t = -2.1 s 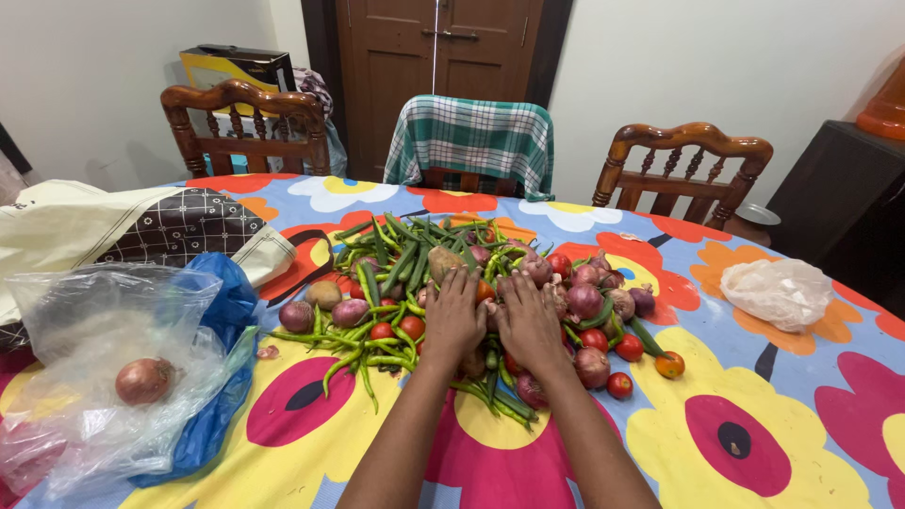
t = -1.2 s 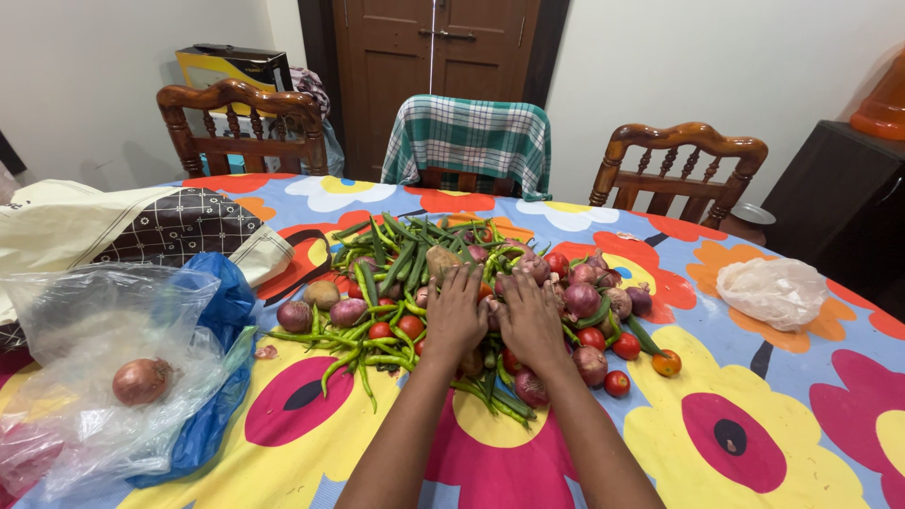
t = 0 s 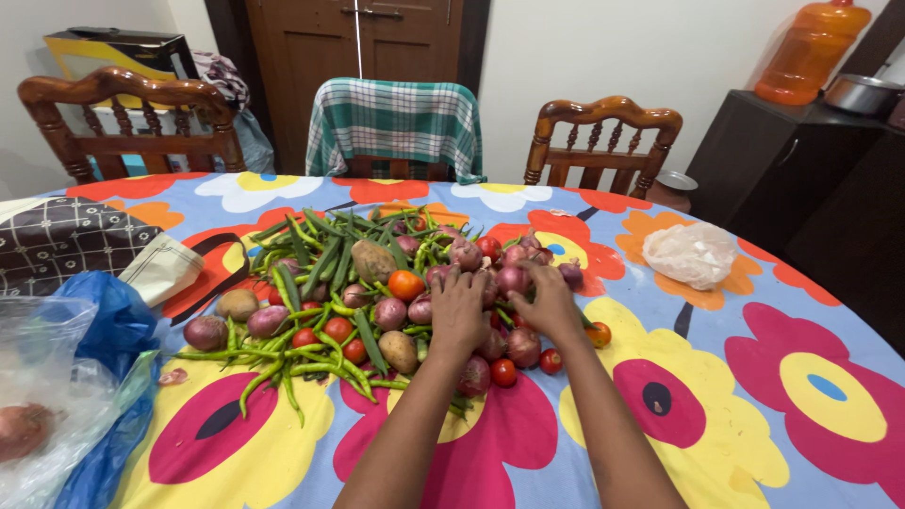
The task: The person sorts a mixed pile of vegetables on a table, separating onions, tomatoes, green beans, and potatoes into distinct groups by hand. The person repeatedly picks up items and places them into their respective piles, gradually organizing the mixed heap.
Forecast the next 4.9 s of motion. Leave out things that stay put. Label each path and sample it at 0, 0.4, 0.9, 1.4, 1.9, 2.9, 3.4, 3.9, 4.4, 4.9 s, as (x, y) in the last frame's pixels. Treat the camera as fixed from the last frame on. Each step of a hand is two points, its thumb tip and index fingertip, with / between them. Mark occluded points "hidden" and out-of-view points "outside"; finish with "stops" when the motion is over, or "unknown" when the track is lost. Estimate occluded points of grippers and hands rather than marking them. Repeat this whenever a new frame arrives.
smooth purple onion: (513, 280) (543, 271) (650, 329) (651, 334) stops
small red onion: (485, 287) (488, 291) (601, 306) (650, 320) (680, 349) (687, 353) stops
brownish red onion: (523, 346) (523, 346) (523, 346) (523, 346) (532, 350) (628, 322) (683, 304) (682, 313) (681, 324) (681, 324)
green chili: hidden hidden hidden hidden hidden (603, 322) (625, 349) (625, 350) (615, 322) hidden
left hand: (488, 316)/(484, 274) (487, 309)/(483, 271) (598, 326)/(599, 288) (640, 329)/(621, 291) (534, 323)/(536, 315) (524, 317)/(526, 311) (542, 318)/(549, 310) (559, 321)/(565, 307) (496, 334)/(492, 325) (495, 343)/(489, 336)
right hand: (512, 297)/(522, 264) (529, 289)/(551, 256) (639, 345)/(655, 313) (637, 333)/(643, 304) (670, 360)/(683, 316) (618, 337)/(627, 305) (668, 310)/(691, 294) (626, 322)/(635, 322) (606, 293)/(619, 293) (521, 294)/(527, 284)

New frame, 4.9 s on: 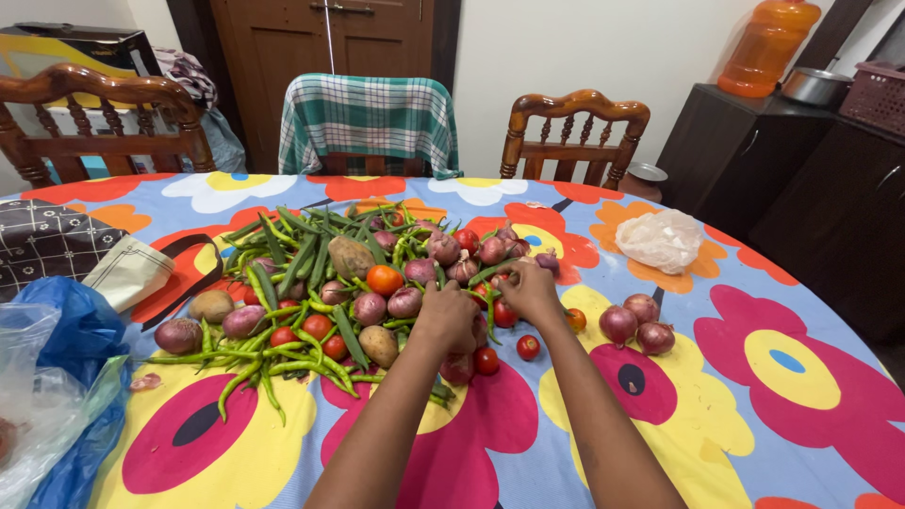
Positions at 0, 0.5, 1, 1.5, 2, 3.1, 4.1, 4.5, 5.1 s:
dull red onion: (475, 328) (543, 278) (665, 313) (683, 315) stops
large red onion: (457, 366) (454, 366) (452, 366) (467, 355) (631, 288) (702, 341) stops
flaky pink onion: (404, 301) (404, 301) (404, 301) (404, 301) (404, 301) (404, 301) (417, 278) (541, 289) (632, 350)
left hand: (469, 331)/(464, 325) (538, 291)/(521, 265) (475, 384)/(474, 350) (460, 365)/(465, 346) (583, 325)/(562, 272) (495, 293)/(499, 276) (391, 279)/(391, 262) (525, 290)/(529, 268) (605, 351)/(603, 319)
right hand: (494, 282)/(500, 272) (535, 294)/(530, 260) (658, 310)/(670, 298) (528, 302)/(527, 279) (615, 301)/(631, 266) (543, 296)/(541, 281) (410, 300)/(429, 263) (530, 304)/(539, 271) (621, 359)/(643, 332)

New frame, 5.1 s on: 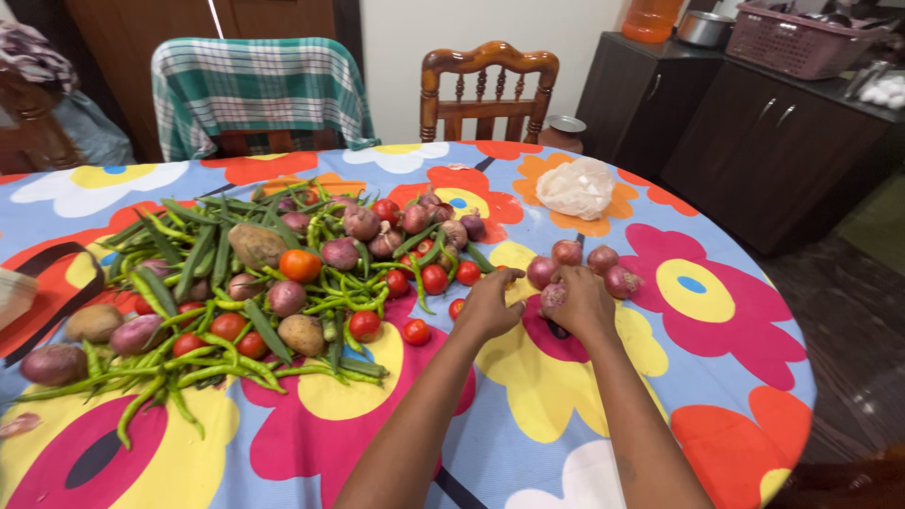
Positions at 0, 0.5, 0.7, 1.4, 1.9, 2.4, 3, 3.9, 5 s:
round red onion: (286, 297) (274, 296) (268, 295) (261, 295) (409, 251) (595, 288) (579, 314) stops
purple onion: (339, 253) (339, 253) (339, 253) (339, 253) (339, 253) (339, 253) (339, 253) (330, 254) (602, 273)
left hand: (524, 305)/(520, 274) (320, 275)/(315, 262) (260, 292)/(256, 278) (247, 284)/(243, 276) (398, 249)/(394, 233) (568, 303)/(566, 277) (496, 277)/(495, 246) (311, 257)/(304, 225) (559, 306)/(560, 273)
right hand: (540, 310)/(557, 281) (347, 311)/(350, 292) (290, 326)/(288, 308) (251, 314)/(272, 273) (397, 266)/(413, 230) (582, 301)/(601, 278) (522, 277)/(525, 256) (326, 271)/(327, 234) (593, 280)/(603, 252)

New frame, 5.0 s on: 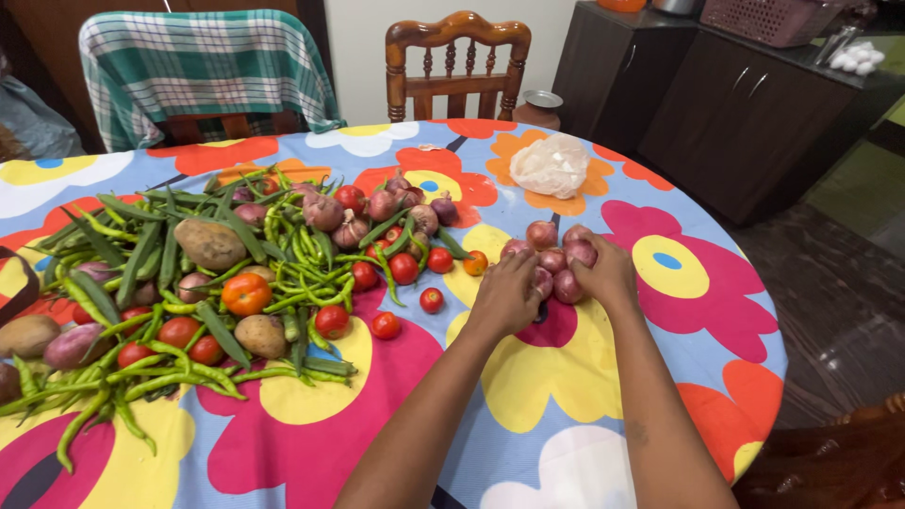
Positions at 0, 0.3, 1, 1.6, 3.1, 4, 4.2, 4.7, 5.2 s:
large rough potato: (211, 245) (211, 245) (211, 245) (211, 245) (362, 201) (484, 215) stops
left hand: (537, 291)/(537, 257) (532, 296)/(533, 262) (375, 257)/(368, 225) (163, 286)/(148, 261) (335, 230)/(328, 205) (414, 256)/(406, 221) (411, 259)/(403, 224) (230, 266)/(239, 261) (201, 276)/(196, 262)
right hand: (571, 262)/(580, 233) (573, 258)/(572, 245) (411, 252)/(410, 240) (221, 286)/(219, 270) (335, 224)/(348, 181) (471, 227)/(481, 197) (444, 216)/(450, 191) (252, 316)/(245, 266) (221, 340)/(255, 280)

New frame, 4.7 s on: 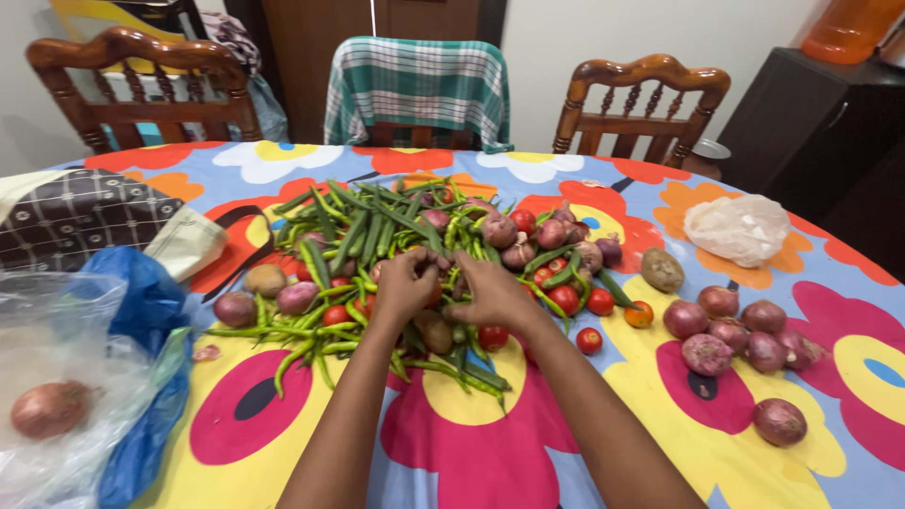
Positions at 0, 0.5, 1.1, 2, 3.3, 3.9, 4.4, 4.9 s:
round brown potato: (434, 331) (433, 336) (458, 292) (701, 252) (688, 276) stops
smooth tan potato: (264, 280) (264, 280) (264, 280) (264, 280) (264, 280) (250, 282) (249, 285) (338, 248)
left hand: (436, 264)/(443, 261) (422, 268)/(420, 255) (435, 264)/(433, 255) (634, 299)/(634, 265) (338, 274)/(341, 260) (208, 306)/(191, 288) (204, 303)/(193, 289) (313, 266)/(306, 243)
right hand: (449, 313)/(451, 267) (419, 327)/(456, 281) (457, 300)/(470, 282) (688, 261)/(704, 234) (394, 286)/(392, 276) (255, 294)/(249, 275) (249, 299)/(227, 270) (337, 271)/(329, 226)

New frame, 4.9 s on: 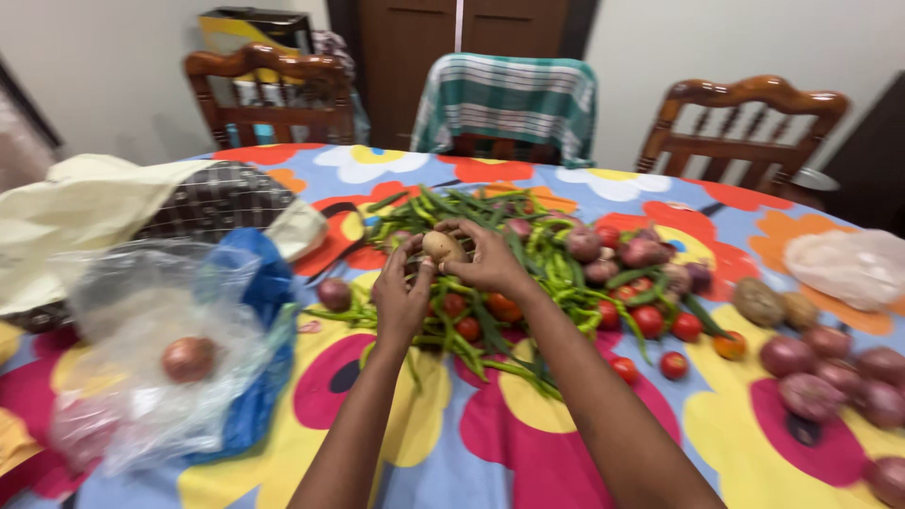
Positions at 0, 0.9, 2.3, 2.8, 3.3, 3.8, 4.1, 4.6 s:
smooth tan potato: (441, 247) (790, 270) (774, 279) stops
oval light purple onion: (391, 291) (391, 291) (391, 291) (377, 293) (383, 284) (495, 266) (630, 287) (843, 353)
left hand: (426, 261)/(419, 240) (716, 309)/(711, 271) (377, 284)/(372, 268) (359, 296)/(354, 283) (368, 287)/(359, 275) (486, 267)/(475, 247) (633, 287)/(625, 264) (816, 387)/(817, 348)
right hand: (444, 268)/(439, 226) (783, 280)/(803, 256) (451, 293)/(449, 280) (372, 305)/(378, 282) (374, 287)/(384, 256) (487, 291)/(493, 240) (631, 309)/(640, 267) (835, 366)/(870, 339)

